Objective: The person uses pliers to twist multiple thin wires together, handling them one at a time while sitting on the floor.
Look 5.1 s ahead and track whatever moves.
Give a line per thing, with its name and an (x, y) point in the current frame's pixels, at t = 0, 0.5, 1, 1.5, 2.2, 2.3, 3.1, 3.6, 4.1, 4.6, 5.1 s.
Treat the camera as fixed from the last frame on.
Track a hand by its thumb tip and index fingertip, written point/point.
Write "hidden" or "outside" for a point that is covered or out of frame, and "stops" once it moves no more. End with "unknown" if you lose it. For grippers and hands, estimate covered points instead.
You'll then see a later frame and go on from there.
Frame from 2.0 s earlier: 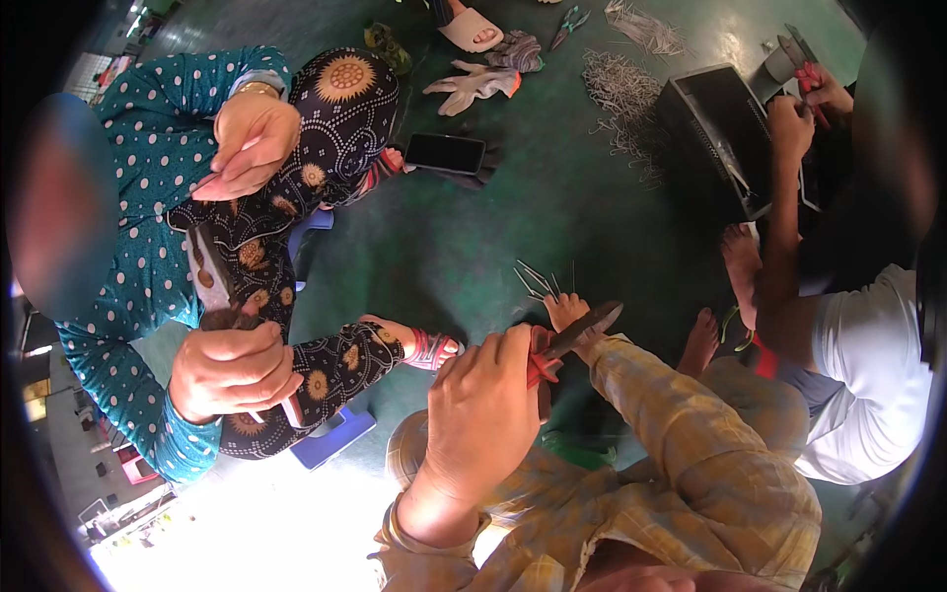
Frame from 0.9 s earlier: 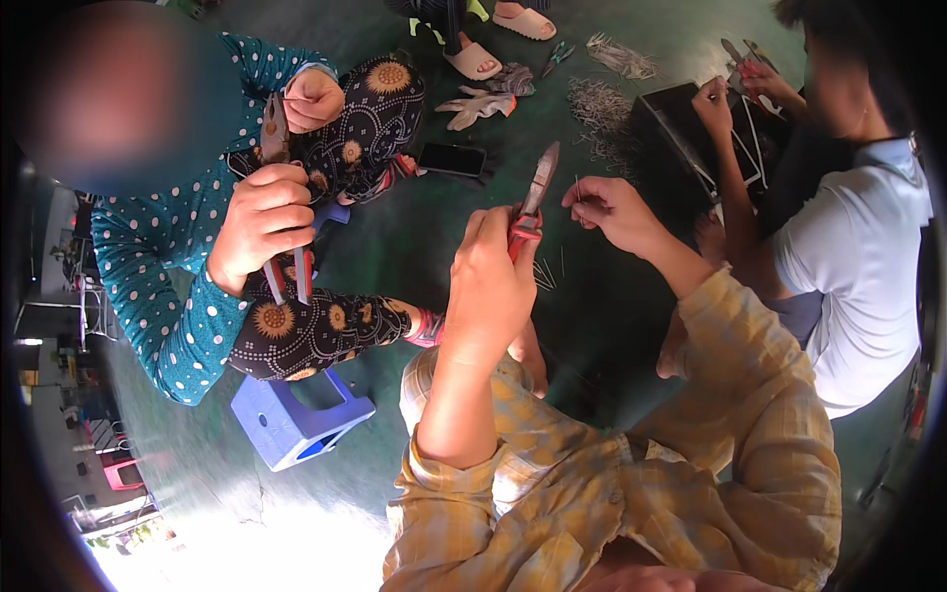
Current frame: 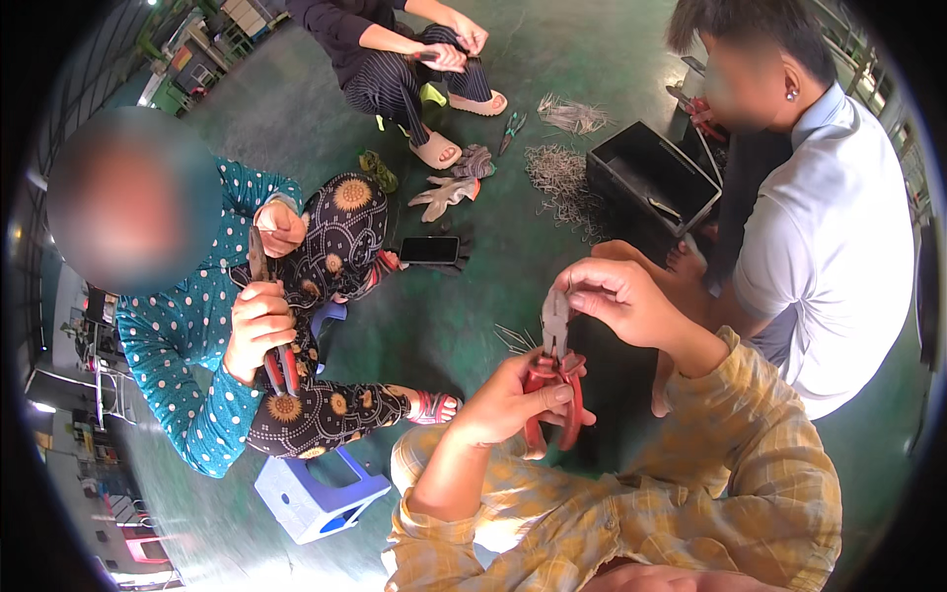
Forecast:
red-handled pliers: (555, 364) (554, 371) (551, 374) (550, 384) (547, 387) (547, 385) (539, 355) (535, 344) (531, 333) (528, 323) (523, 322)
short thin wire: (568, 286) (590, 299) (592, 315) (603, 337) (625, 322) (623, 315) (613, 304) (600, 294) (566, 289) (525, 247) (477, 204)
left hand: (568, 390)/(578, 367) (565, 393)/(580, 373) (561, 396)/(579, 381) (563, 432)/(579, 395) (574, 422)/(569, 417) (577, 412)/(571, 411) (556, 370)/(556, 369) (545, 349)/(534, 351) (531, 340)/(522, 333) (518, 335)/(515, 319) (531, 348)/(518, 321)
right hand: (572, 300)/(557, 292) (570, 314)/(554, 310) (567, 319)/(554, 317) (566, 330)/(549, 328) (562, 361)/(557, 338) (561, 357)/(557, 336) (553, 342)/(562, 322) (547, 335)/(556, 292) (549, 328)/(557, 272) (544, 313)/(548, 264) (562, 281)/(548, 280)

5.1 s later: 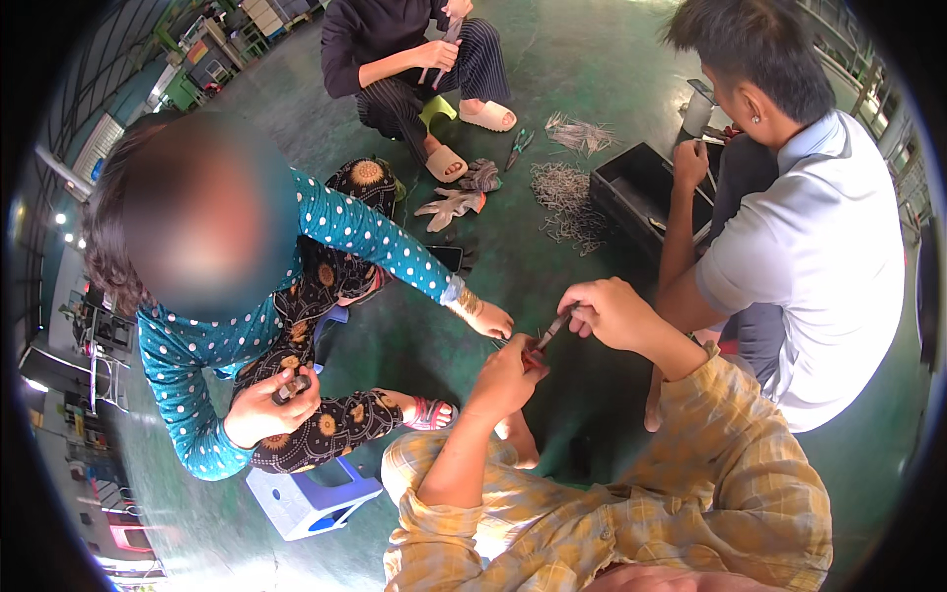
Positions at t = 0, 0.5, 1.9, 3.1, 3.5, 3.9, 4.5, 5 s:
red-handled pliers: (539, 346) (533, 338) (574, 373) (573, 373) (575, 373) (575, 377) (562, 378) (547, 364)
short thin wire: (573, 305) (563, 288) (585, 313) (582, 311) (583, 310) (589, 318) (578, 327) (572, 317)
left hand: (545, 369)/(533, 344) (534, 354)/(522, 335) (583, 402)/(587, 374) (582, 400)/(591, 373) (583, 411)/(591, 372) (580, 427)/(593, 377) (587, 408)/(586, 393) (564, 384)/(563, 378)
right hand: (578, 314)/(565, 312) (568, 290)/(561, 288) (593, 297)/(591, 297) (592, 298)/(589, 299) (591, 300)/(587, 300) (593, 321)/(573, 327) (571, 348)/(568, 338) (562, 337)/(567, 328)

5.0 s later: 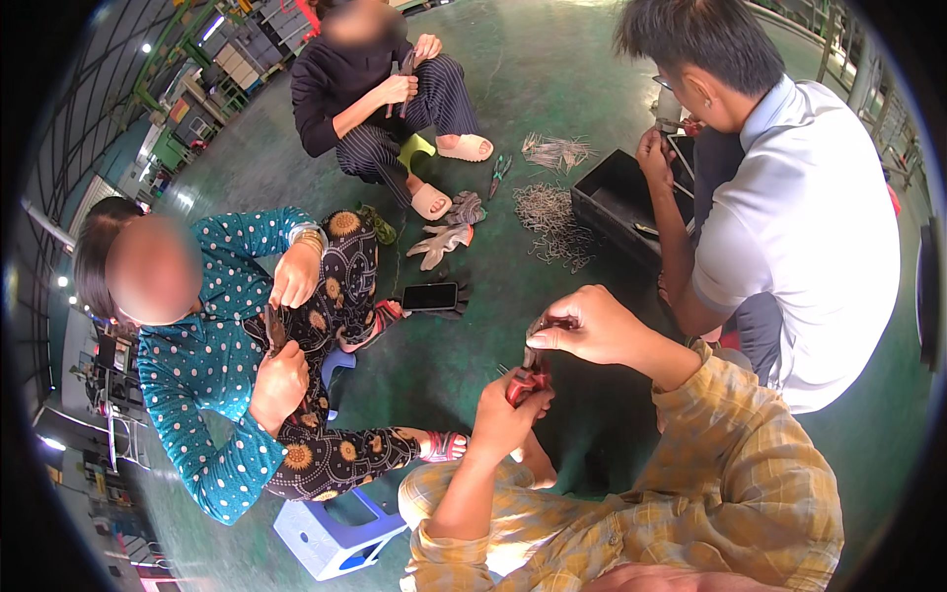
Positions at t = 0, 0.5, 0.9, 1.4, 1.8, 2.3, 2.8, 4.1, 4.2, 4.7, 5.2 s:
red-handled pliers: (528, 377) (524, 369) (522, 367) (525, 362) (528, 355) (512, 364) (489, 363) (512, 360) (509, 361) (532, 367) (556, 399)
short thin wire: (543, 323) (546, 319) (550, 324) (555, 327) (557, 312) (583, 343) hidden hidden hidden hidden hidden
short thin wire: hidden hidden hidden hidden hidden hidden hidden hidden (564, 357) (528, 266) (571, 340)
left hand: (549, 396)/(547, 390) (530, 380)/(523, 364) (514, 379)/(512, 353) (513, 372)/(515, 348) (508, 383)/(511, 353) (495, 390)/(496, 356) (469, 393)/(469, 356) (498, 383)/(497, 352) (502, 380)/(498, 353) (526, 391)/(530, 367) (552, 424)/(572, 397)
right hand: (533, 344)/(541, 336) (532, 350)/(541, 338) (538, 349)/(553, 337) (541, 350)/(553, 338) (563, 320)/(545, 313) (590, 340)/(581, 337) (587, 311)/(589, 308) (561, 366)/(564, 365) (563, 354)/(562, 354) (535, 283)/(520, 276) (575, 345)/(557, 342)

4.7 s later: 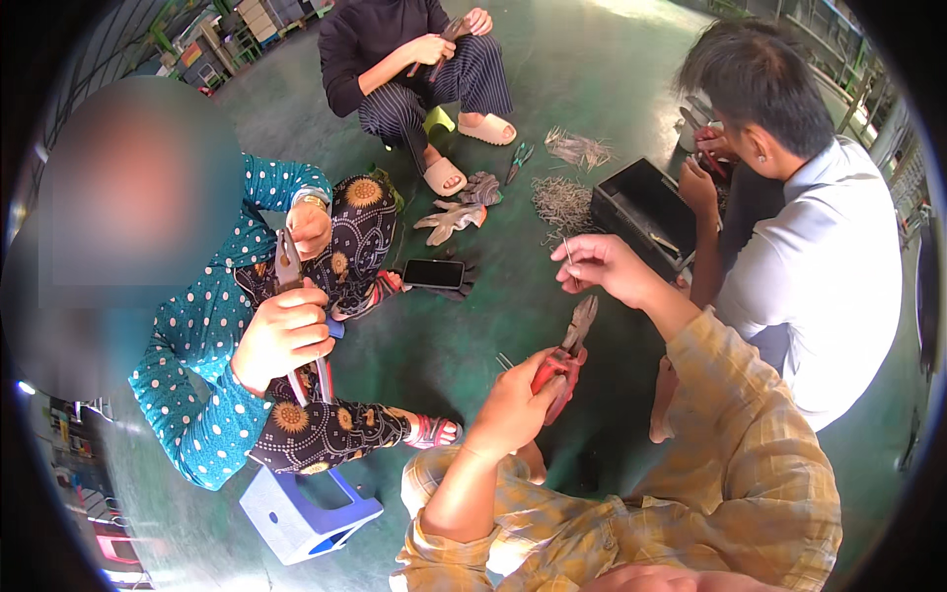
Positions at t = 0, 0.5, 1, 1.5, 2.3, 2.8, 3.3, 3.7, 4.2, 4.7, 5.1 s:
red-handled pliers: (567, 355) (596, 390) (599, 390) (595, 395) (588, 382) (574, 371) (569, 363) (567, 361) (569, 367) (608, 396) (609, 384)
short thin wire: (568, 253) (619, 331) (627, 334) (618, 335) (619, 328) (615, 326) (615, 327) (612, 325) (626, 298) (625, 329) (627, 313)
left hand: (559, 379)/(563, 355) (593, 415)/(609, 389) (598, 420)/(610, 395) (591, 423)/(616, 411) (603, 411)/(602, 398) (574, 387)/(577, 367) (555, 378)/(563, 347) (548, 373)/(559, 344) (560, 385)/(563, 359) (615, 416)/(628, 394) (616, 403)/(629, 382)
right hand: (572, 271)/(558, 261) (621, 337)/(607, 332) (630, 341)/(615, 335) (631, 353)/(614, 344) (614, 352)/(608, 339) (605, 345)/(609, 333) (607, 345)/(617, 340) (607, 345)/(614, 335) (621, 305)/(616, 300) (637, 302)/(630, 295) (636, 300)/(629, 294)

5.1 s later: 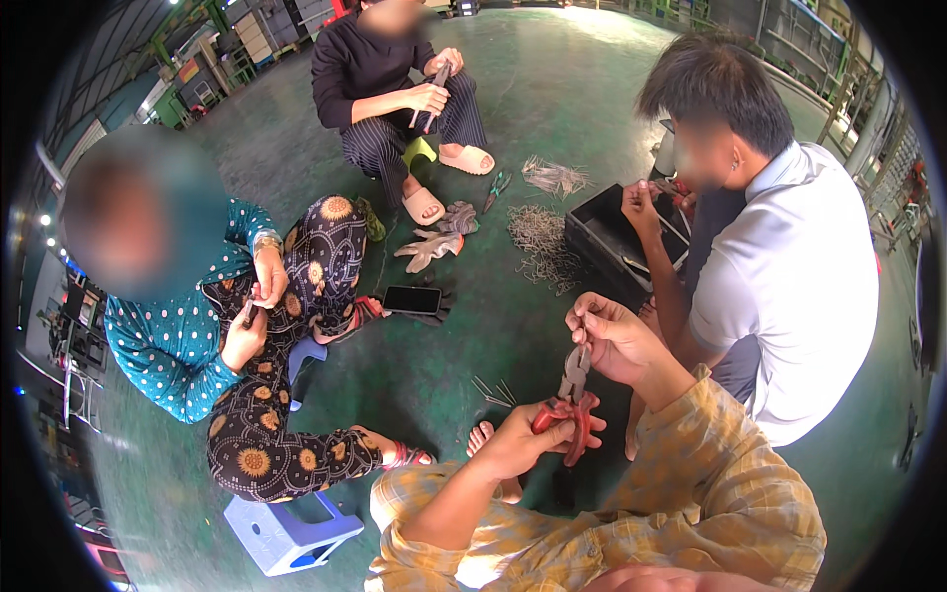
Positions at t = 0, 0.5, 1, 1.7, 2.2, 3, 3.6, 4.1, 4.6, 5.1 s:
red-handled pliers: (570, 403) (566, 399) (566, 402) (567, 413) (567, 413) (554, 404) (550, 404) (541, 399) (546, 405) (540, 399)
short thin wire: (583, 332) (578, 338) (579, 344) (588, 355) (585, 352) (566, 341) (562, 343) (551, 341) (562, 346) (553, 342)
left hand: (577, 420)/(592, 400) (574, 416)/(590, 399) (574, 421)/(592, 405) (573, 437)/(600, 411) (574, 436)/(600, 403) (566, 425)/(584, 400) (560, 420)/(578, 400) (559, 432)/(571, 417) (560, 454)/(573, 421) (562, 424)/(566, 413)
right hand: (591, 318)/(584, 313) (585, 321)/(580, 318) (589, 321)/(580, 331) (597, 340)/(585, 340) (589, 339)/(581, 341) (575, 328)/(566, 327) (572, 333)/(563, 332) (570, 345)/(542, 341) (554, 375)/(552, 353) (542, 369)/(547, 351)

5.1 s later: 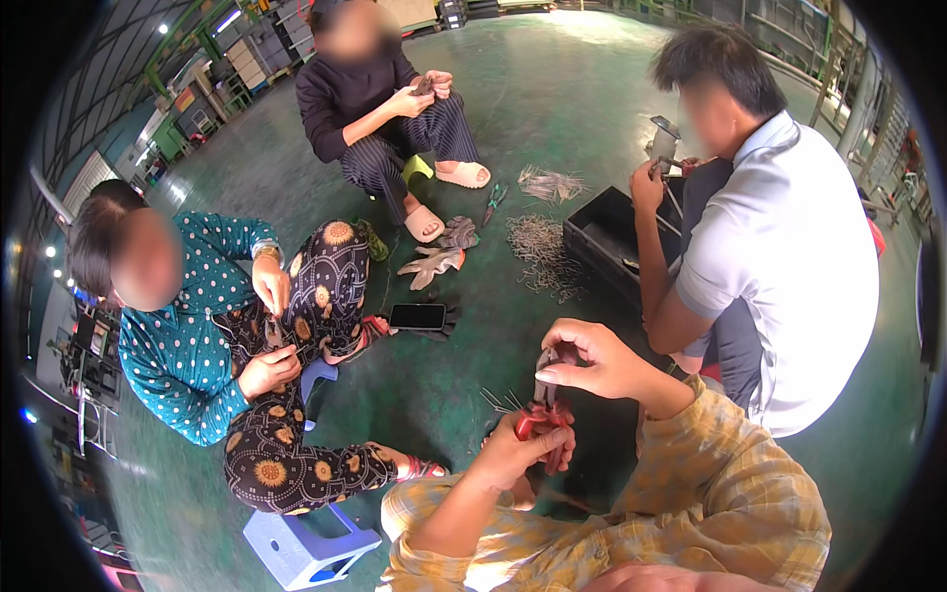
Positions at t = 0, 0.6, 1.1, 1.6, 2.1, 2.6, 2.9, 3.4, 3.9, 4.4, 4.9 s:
red-handled pliers: (543, 408) (530, 397) (522, 388) (514, 380) (519, 375) (523, 374) (524, 374) (526, 376) (569, 418) (579, 438) (580, 462)
short thin wire: (552, 351) (536, 343) (534, 342) (530, 348) (544, 344) (552, 348) (554, 345) (551, 337) hidden hidden hidden
left hand: (566, 432)/(570, 421) (547, 413)/(547, 404) (532, 400)/(532, 389) (519, 385)/(510, 372) (508, 397)/(506, 378) (507, 390)/(505, 383) (509, 390)/(507, 381) (527, 398)/(514, 384) (554, 439)/(552, 425) (561, 456)/(558, 446) (550, 472)/(551, 466)
right hand: (542, 378)/(546, 360) (525, 368)/(541, 347) (520, 372)/(538, 348) (516, 361)/(531, 353) (525, 364)/(541, 359) (533, 366)/(545, 365) (535, 365)/(545, 350) (552, 342)/(540, 327) (567, 345)/(561, 341) (573, 287)/(580, 268) (544, 321)/(541, 307)

